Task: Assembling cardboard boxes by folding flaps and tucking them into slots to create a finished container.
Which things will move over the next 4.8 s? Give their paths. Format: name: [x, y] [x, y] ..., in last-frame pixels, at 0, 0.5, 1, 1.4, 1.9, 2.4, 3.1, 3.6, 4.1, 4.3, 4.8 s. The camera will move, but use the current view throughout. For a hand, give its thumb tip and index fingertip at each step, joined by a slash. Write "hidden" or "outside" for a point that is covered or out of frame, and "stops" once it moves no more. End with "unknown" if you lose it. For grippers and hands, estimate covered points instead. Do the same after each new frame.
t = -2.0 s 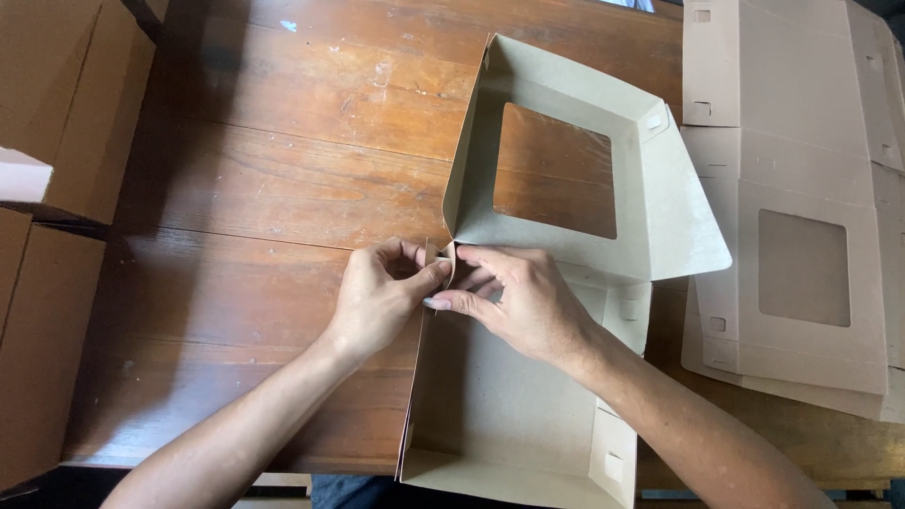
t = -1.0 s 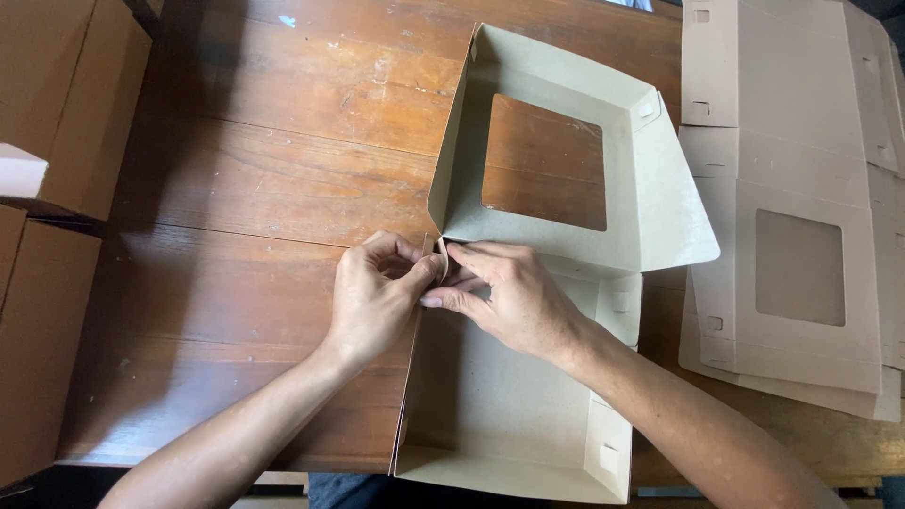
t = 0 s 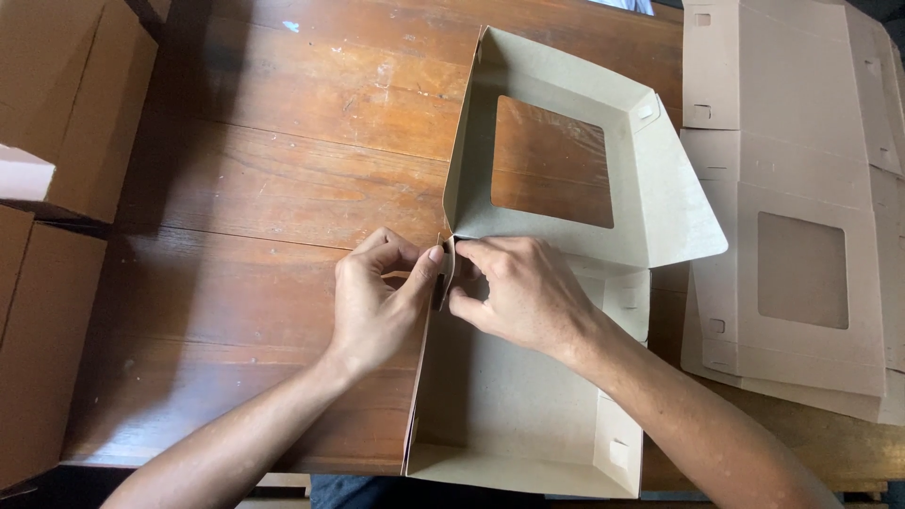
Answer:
folded cardboard box with window: [544, 260] [545, 259] [548, 259] [548, 258] [545, 257] [499, 251] [484, 234] [476, 241] [494, 272] [492, 277] [487, 279]
left hand: [435, 253]/[431, 268] [440, 253]/[439, 270] [439, 256]/[433, 262] [444, 259]/[442, 271] [454, 264]/[440, 269] [393, 248]/[379, 257] [379, 252]/[366, 268] [372, 258]/[351, 282] [388, 276]/[360, 303] [387, 291]/[356, 317] [381, 294]/[357, 321]
right hand: [451, 284]/[454, 253] [448, 285]/[455, 249] [456, 279]/[457, 247] [452, 280]/[458, 248] [457, 283]/[454, 247] [570, 265]/[584, 273] [579, 277]/[592, 298] [573, 277]/[591, 304] [585, 294]/[608, 332] [580, 297]/[611, 338] [585, 308]/[609, 344]

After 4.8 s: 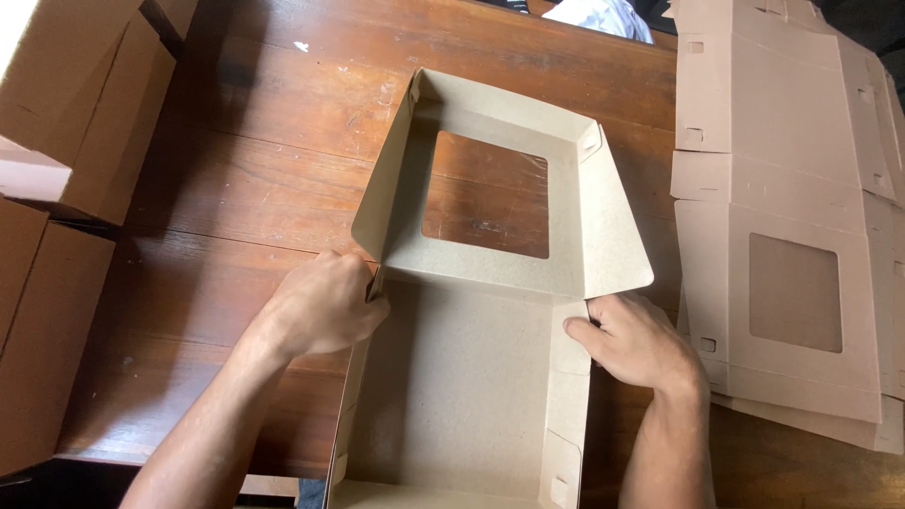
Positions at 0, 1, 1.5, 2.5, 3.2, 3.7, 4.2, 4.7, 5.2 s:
folded cardboard box with window: [481, 291] [478, 238] [484, 223] [530, 297] [489, 260] [490, 230] [480, 224] [474, 209] [479, 202]
left hand: [377, 303]/[351, 328] [353, 205]/[373, 155] [385, 229]/[369, 187] [359, 342]/[345, 286] [299, 267]/[323, 271] [331, 230]/[346, 253] [387, 322]/[386, 188] [373, 291]/[390, 196] [371, 264]/[391, 195]
right hand: [577, 323]/[600, 359] [613, 263]/[620, 192] [618, 256]/[624, 230] [668, 363]/[742, 313] [637, 300]/[680, 272] [642, 275]/[658, 237] [596, 318]/[607, 248] [567, 324]/[592, 243] [553, 333]/[568, 262]

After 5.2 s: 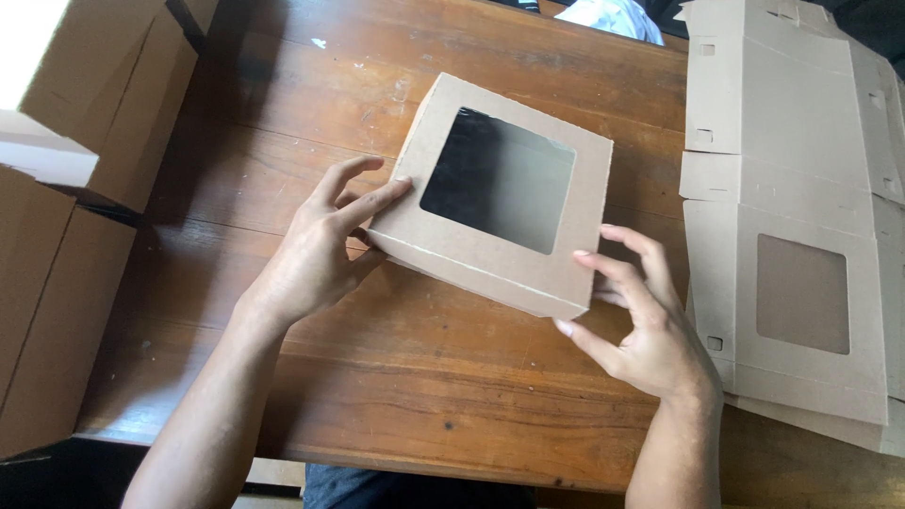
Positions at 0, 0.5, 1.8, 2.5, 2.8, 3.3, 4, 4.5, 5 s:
folded cardboard box with window: [492, 195] [489, 182] [476, 179] [474, 166] [478, 162] [478, 161] [489, 143] [494, 180] [449, 222]
left hand: [385, 254]/[407, 186] [383, 252]/[397, 173] [402, 229]/[379, 187] [402, 203]/[382, 167] [405, 211]/[384, 160] [439, 257]/[389, 143] [390, 234]/[396, 147] [381, 204]/[371, 178] [295, 173]/[317, 144]
right hand: [562, 324]/[579, 255] [559, 308]/[582, 249] [553, 265]/[593, 209] [566, 253]/[569, 210] [564, 252]/[570, 210] [495, 286]/[574, 198] [554, 228]/[597, 162] [608, 255]/[628, 182] [522, 423]/[547, 330]

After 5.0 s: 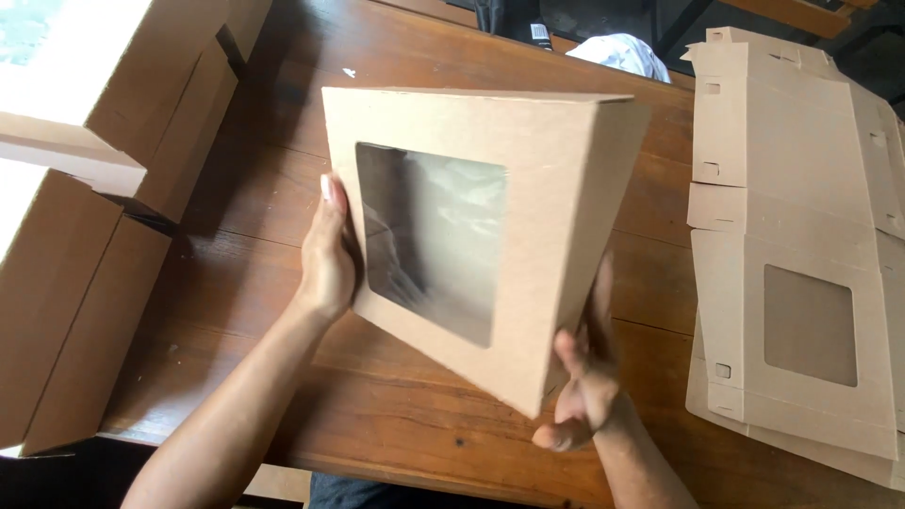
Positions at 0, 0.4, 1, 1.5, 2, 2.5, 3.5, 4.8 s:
folded cardboard box with window: [474, 240] [485, 234] [556, 248] [560, 171] [461, 234] [461, 196] [413, 157] [326, 32]
left hand: [330, 191]/[349, 165] [372, 184]/[396, 170] [389, 234]/[422, 262] [419, 346]/[448, 202] [381, 213]/[378, 156] [370, 187]/[354, 126] [445, 249]/[467, 222] [402, 102]/[368, 58]
right hand: [540, 434]/[568, 343] [505, 409]/[591, 300] [611, 288]/[641, 242] [627, 268]/[619, 249] [526, 309]/[579, 229] [566, 274]/[569, 225] [483, 301]/[517, 234] [481, 300]/[501, 248]

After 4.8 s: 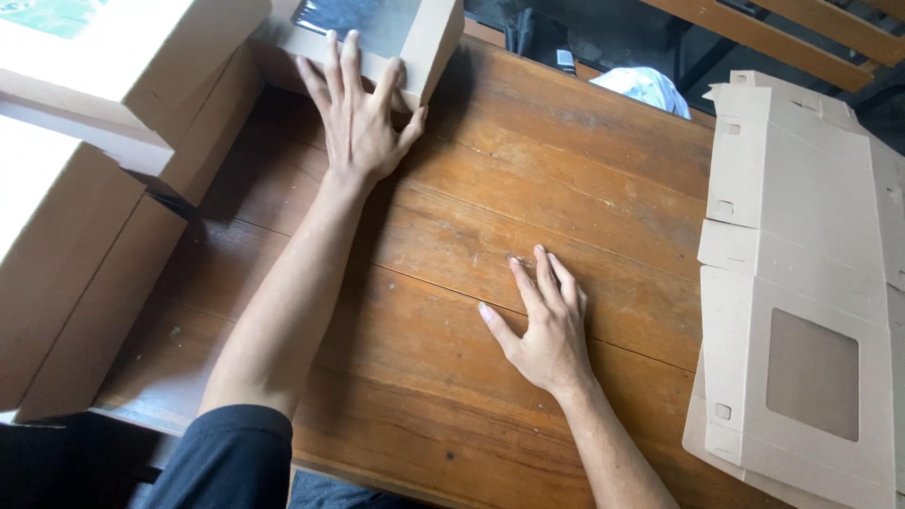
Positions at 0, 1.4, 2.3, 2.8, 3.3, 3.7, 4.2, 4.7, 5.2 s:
folded cardboard box with window: [361, 35] [371, 54] [362, 53] [352, 57] [352, 61] [359, 64] [369, 74] stops
flat cardboard box blank with window: [816, 271] [816, 271] [815, 276] [806, 276] [869, 244] [804, 281] [734, 266] [664, 250] [596, 235]
left hand: [426, 109]/[398, 64] [479, 249]/[468, 199] [399, 166]/[372, 89] [398, 167]/[370, 94] [402, 173]/[382, 101] [409, 178]/[392, 109] [438, 202]/[418, 157] [483, 215]/[479, 162] [480, 220]/[462, 149]
right hand: [484, 311]/[509, 262] [707, 319]/[754, 297] [702, 331]/[745, 300] [748, 338]/[745, 347] [893, 311]/[900, 314] [801, 341]/[817, 353] unknown

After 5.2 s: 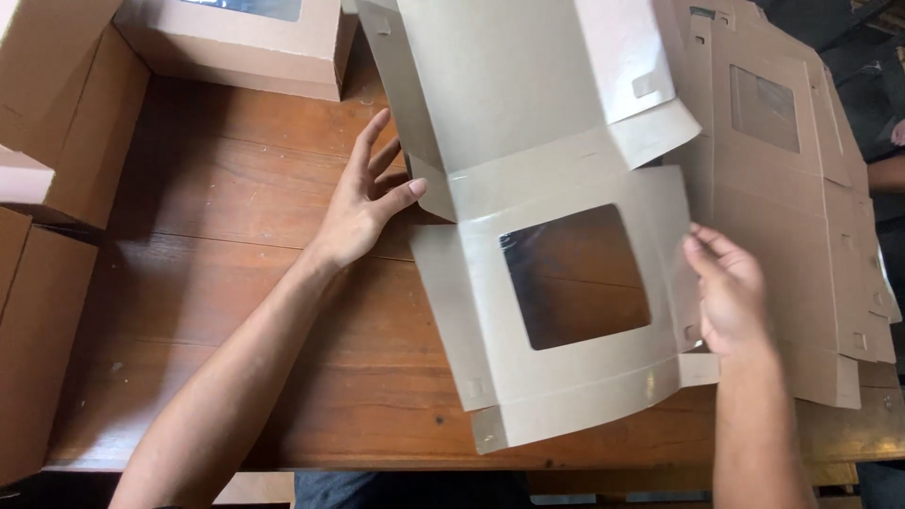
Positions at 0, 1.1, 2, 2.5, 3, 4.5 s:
flat cardboard box blank with window: [537, 177] [485, 220] [521, 188] [518, 157] [509, 135] [511, 130]
left hand: [420, 184]/[386, 112] [372, 170]/[389, 136] [379, 166]/[367, 131] [402, 223]/[397, 177] [394, 186]/[398, 167] [428, 279]/[429, 272]
right hand: [688, 245]/[692, 228] [601, 196]/[617, 172] [640, 184]/[647, 172] [610, 190]/[659, 162] [459, 354]/[459, 268] [494, 276]/[529, 292]

